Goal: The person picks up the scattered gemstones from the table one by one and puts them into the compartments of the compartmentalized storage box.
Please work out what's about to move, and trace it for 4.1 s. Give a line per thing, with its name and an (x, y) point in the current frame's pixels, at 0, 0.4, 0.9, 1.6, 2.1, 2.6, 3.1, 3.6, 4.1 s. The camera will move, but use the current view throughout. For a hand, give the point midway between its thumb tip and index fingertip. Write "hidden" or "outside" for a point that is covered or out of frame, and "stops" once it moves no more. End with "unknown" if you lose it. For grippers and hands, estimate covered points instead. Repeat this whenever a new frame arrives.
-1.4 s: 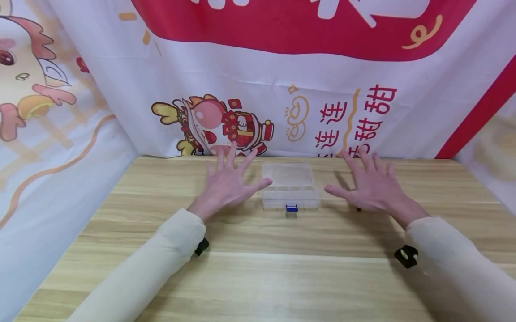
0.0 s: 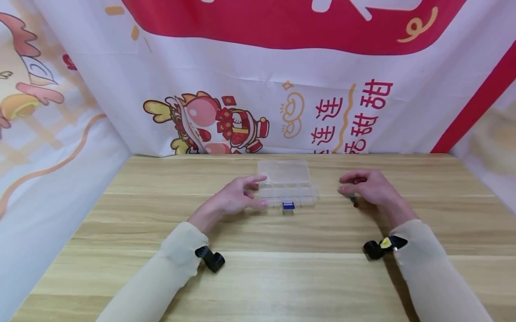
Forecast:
small clear gemstone: (341, 189) (339, 189) (339, 189) (331, 187) (324, 181) (316, 183) (310, 185) stops
right hand: (334, 184) (334, 184) (333, 186) (326, 183) (320, 179) (313, 182) (307, 185) stops

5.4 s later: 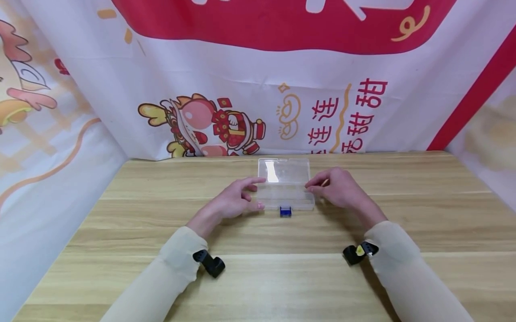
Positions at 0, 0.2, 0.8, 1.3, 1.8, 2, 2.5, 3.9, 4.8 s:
right hand: (304, 189) (304, 188) (304, 189) (304, 188) (313, 184) (321, 180) (342, 179) (343, 185) (342, 179)

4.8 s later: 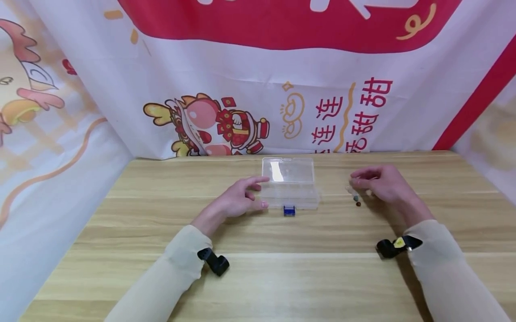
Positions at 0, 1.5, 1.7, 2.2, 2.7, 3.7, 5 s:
small grayish translucent gemstone: (351, 180) (315, 178) (311, 178) (305, 183) (301, 186) stops
right hand: (346, 178) (313, 179) (309, 180) (302, 183) (298, 187) (296, 188) (294, 188)

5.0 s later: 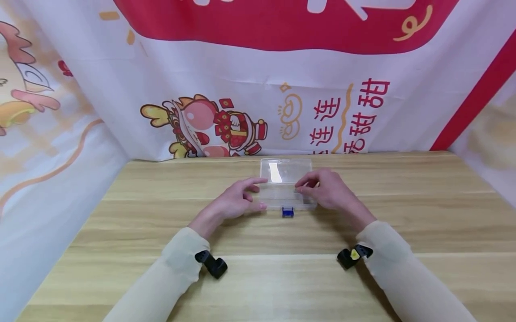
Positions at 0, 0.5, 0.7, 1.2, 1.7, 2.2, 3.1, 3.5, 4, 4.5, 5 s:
right hand: (293, 189) (293, 189) (294, 189) (296, 189) (297, 189) (307, 182) (343, 177) (344, 182) stops

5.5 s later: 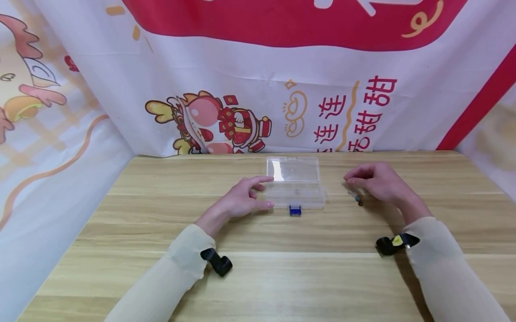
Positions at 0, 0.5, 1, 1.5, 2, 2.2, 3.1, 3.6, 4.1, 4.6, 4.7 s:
small pale gemstone: (345, 182) (341, 178) (335, 178) (328, 179) (324, 178) (322, 178) (309, 181) (300, 185) (294, 185) stops
right hand: (341, 179) (337, 176) (330, 177) (323, 179) (321, 178) (319, 178) (306, 182) (297, 186) (290, 186) stops

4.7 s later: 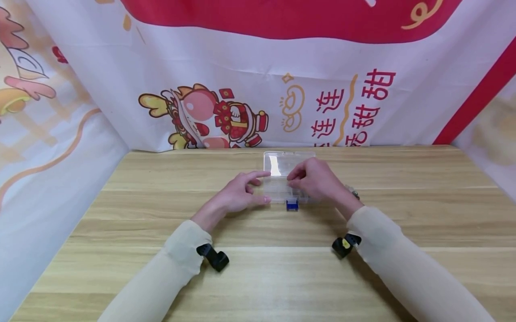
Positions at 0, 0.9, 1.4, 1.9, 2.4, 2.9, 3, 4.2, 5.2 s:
small whitish gemstone: hidden hidden hidden hidden (350, 188) (346, 191) (344, 190) (336, 176) (328, 176)
right hand: (285, 183) (284, 184) (286, 178) (325, 168) (339, 178) (339, 187) (339, 188) (332, 174) (324, 175)

